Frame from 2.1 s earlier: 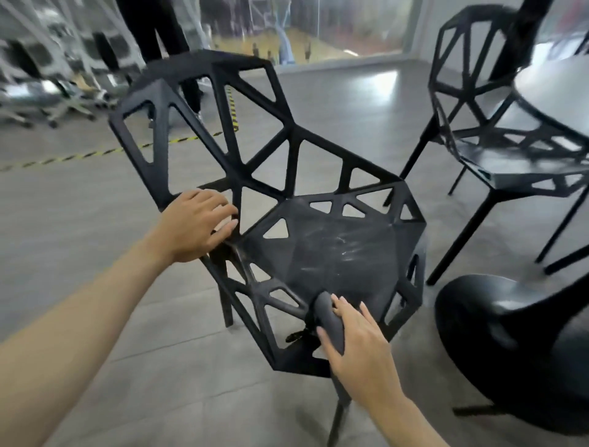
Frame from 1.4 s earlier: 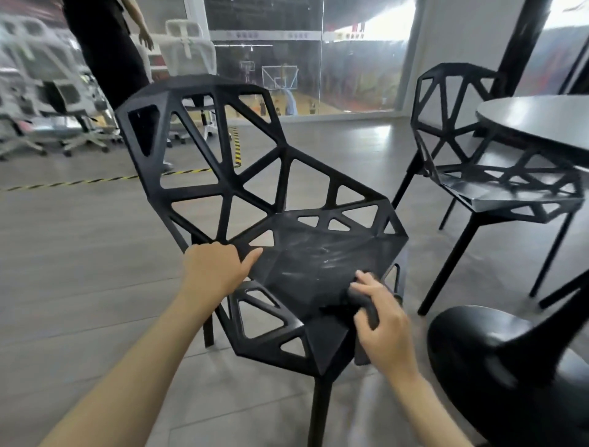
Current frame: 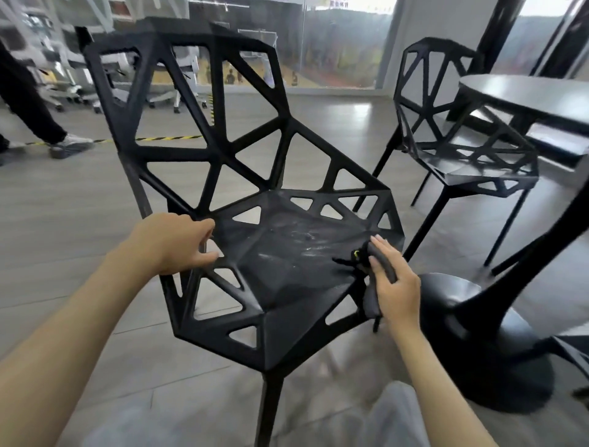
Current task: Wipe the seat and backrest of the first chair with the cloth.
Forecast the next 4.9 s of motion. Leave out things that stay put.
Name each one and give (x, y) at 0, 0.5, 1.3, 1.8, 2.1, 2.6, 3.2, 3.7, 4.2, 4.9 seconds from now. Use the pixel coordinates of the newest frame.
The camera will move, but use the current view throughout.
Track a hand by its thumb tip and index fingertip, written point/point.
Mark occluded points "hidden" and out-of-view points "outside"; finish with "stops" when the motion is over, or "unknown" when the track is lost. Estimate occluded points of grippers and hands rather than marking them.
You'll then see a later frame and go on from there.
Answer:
dark gray cloth: (375, 275) (387, 249) (376, 247) (326, 262) (339, 244) (289, 288) (241, 297) (268, 250) (288, 230) (264, 219)
black geometric cut-out chair: (258, 221) (255, 215) (247, 219) (250, 216) (243, 218) (230, 234) (233, 231) (234, 231) (236, 224) (234, 220)
left hand: (220, 247)/(199, 236) (224, 233)/(203, 231) (220, 244)/(199, 235) (218, 243)/(196, 239) (220, 238)/(195, 233) (222, 291)/(203, 243) (202, 207)/(184, 213) (195, 230)/(179, 232) (195, 230)/(182, 230) (197, 229)/(184, 228)
right hand: (371, 259)/(372, 239) (378, 240)/(372, 219) (366, 237)/(360, 222) (314, 259)/(301, 245) (328, 239)/(321, 225) (282, 282)/(268, 265) (232, 294)/(216, 278) (269, 249)/(260, 231) (287, 226)/(280, 209) (266, 219)/(258, 202)

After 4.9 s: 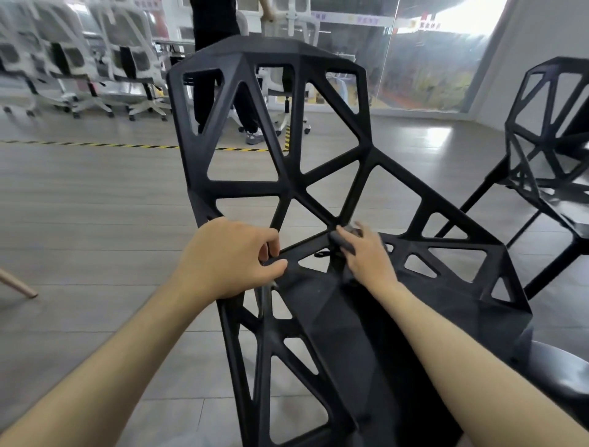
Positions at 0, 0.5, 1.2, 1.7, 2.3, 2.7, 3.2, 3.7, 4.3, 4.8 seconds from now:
dark gray cloth: (343, 247) (313, 248) (330, 333) (294, 266) (388, 442) (441, 303) (466, 270) (456, 301) (424, 377) (430, 347)
black geometric cut-out chair: (327, 251) (324, 252) (326, 258) (324, 258) (334, 263) (335, 261) (335, 257) (327, 255) (308, 270) (302, 258)
left hand: (287, 256)/(272, 251) (289, 258)/(274, 254) (287, 250)/(276, 249) (285, 247)/(274, 247) (276, 230)/(269, 239) (308, 310)/(299, 303) (309, 299)/(296, 296) (257, 252)/(249, 242) (215, 237)/(211, 227) (258, 259)/(245, 234)
right hand: (346, 248)/(340, 227) (317, 250)/(309, 233) (321, 335)/(311, 314) (295, 266)/(284, 252) outside/(356, 398) (427, 297)/(423, 275) (457, 274)/(487, 237) (442, 300)/(480, 273) (404, 390)/(450, 340) (436, 348)/(414, 306)

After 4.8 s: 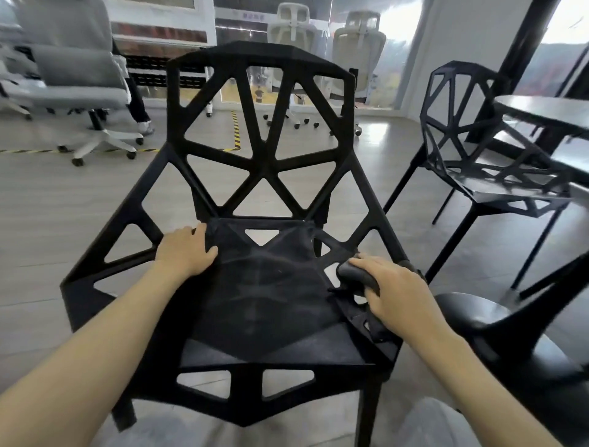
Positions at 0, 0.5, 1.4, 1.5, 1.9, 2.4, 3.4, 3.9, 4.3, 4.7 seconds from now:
dark gray cloth: (364, 290) (383, 283) (376, 291) (374, 287) (332, 260) (324, 251) (325, 247) (316, 269) (310, 260) (293, 231)
left hand: (216, 244)/(201, 224) (224, 242)/(204, 219) (222, 243)/(203, 219) (222, 242)/(203, 218) (216, 239)/(203, 216) (215, 241)/(204, 213) (218, 244)/(205, 214) stops
right hand: (368, 290)/(349, 261) (394, 299)/(372, 267) (393, 310)/(359, 289) (393, 306)/(362, 280) (347, 267)/(319, 257) (341, 263)/(313, 251) (338, 250)/(314, 242) (335, 276)/(305, 269) (324, 270)/(298, 259) (307, 236)/(285, 231)

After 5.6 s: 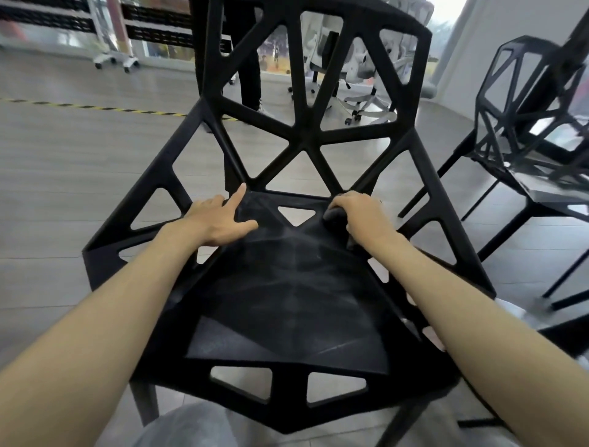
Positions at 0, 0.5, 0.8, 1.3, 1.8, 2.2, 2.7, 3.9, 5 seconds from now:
dark gray cloth: (338, 218) (412, 228) (387, 239) (405, 228) (461, 274) (413, 199) (396, 148) (343, 193) (339, 192)
left hand: (254, 220)/(242, 182) (256, 221)/(242, 184) (256, 221)/(243, 185) (257, 221)/(244, 184) (255, 219)/(243, 184) (254, 221)/(244, 185) (254, 227)/(244, 195) stops
right hand: (356, 225)/(330, 220) (443, 252)/(413, 235) (399, 250)/(381, 249) (425, 248)/(402, 238) (497, 316)/(455, 275) (437, 214)/(409, 194) (409, 146)/(385, 144) (352, 200)/(346, 200) (349, 193)/(342, 191)

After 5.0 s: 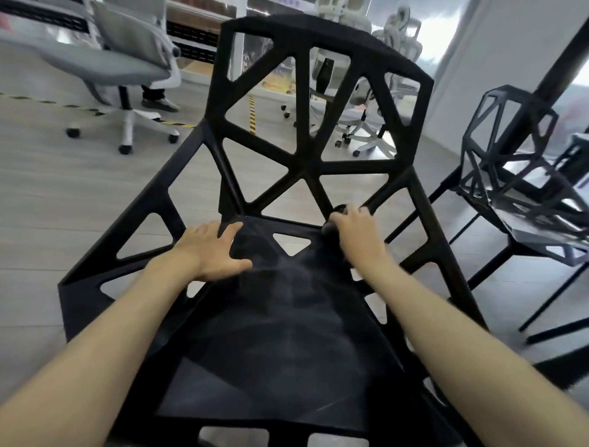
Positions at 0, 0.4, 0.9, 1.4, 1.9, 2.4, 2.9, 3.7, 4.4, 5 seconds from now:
dark gray cloth: (335, 224) (384, 188) (399, 166) (387, 159) (392, 121) (401, 59) (401, 162) outside outside outside
black geometric cut-out chair: (287, 247) (287, 246) (293, 236) (292, 233) (292, 232) (293, 233) (297, 233) outside outside outside
left hand: (249, 260)/(239, 220) (250, 263)/(238, 221) (295, 176)/(279, 146) (293, 189)/(285, 155) (291, 190)/(285, 156) (295, 189)/(290, 152) (293, 192)/(287, 153) outside outside (325, 37)/(370, 34)
right hand: (345, 225)/(338, 223) (396, 190)/(385, 181) (410, 164)/(403, 148) (393, 159)/(386, 148) (403, 119)/(397, 102) (422, 60)/(412, 35) (414, 178)/(401, 148) outside outside outside

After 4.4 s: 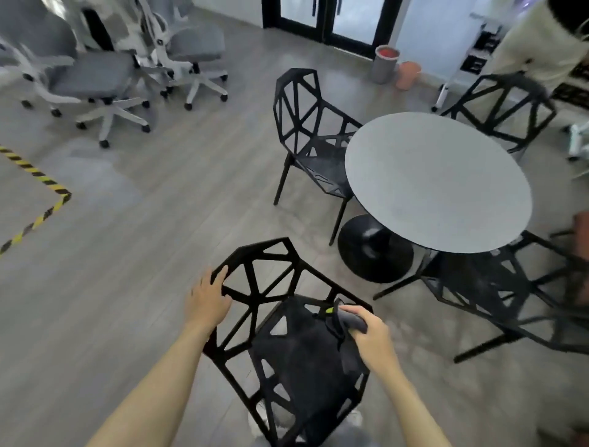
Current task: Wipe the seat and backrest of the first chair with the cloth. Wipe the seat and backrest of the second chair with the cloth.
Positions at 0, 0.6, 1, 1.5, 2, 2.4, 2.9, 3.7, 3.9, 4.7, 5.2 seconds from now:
dark gray cloth: (348, 324) (339, 353) (334, 385) (362, 350) (357, 283) (356, 302) (377, 341) (578, 401) outside (580, 268) outside
black geometric cut-out chair: (285, 336) (279, 335) (282, 334) (275, 285) (273, 288) (294, 294) (320, 287) (301, 281) stops
left hand: (224, 295)/(222, 265) (228, 278)/(236, 241) (223, 275)/(244, 243) (208, 262)/(202, 226) (206, 274)/(195, 241) (238, 304)/(217, 272) (285, 293)/(260, 269) (550, 378)/(542, 365) outside/(578, 366) (569, 246)/(561, 245) outside
right hand: (351, 325)/(338, 307) (344, 346)/(342, 324) (343, 377)/(346, 355) (370, 350)/(371, 325) (364, 280)/(356, 260) (362, 297)/(355, 277) (386, 336)/(383, 314) outside outside outside outside

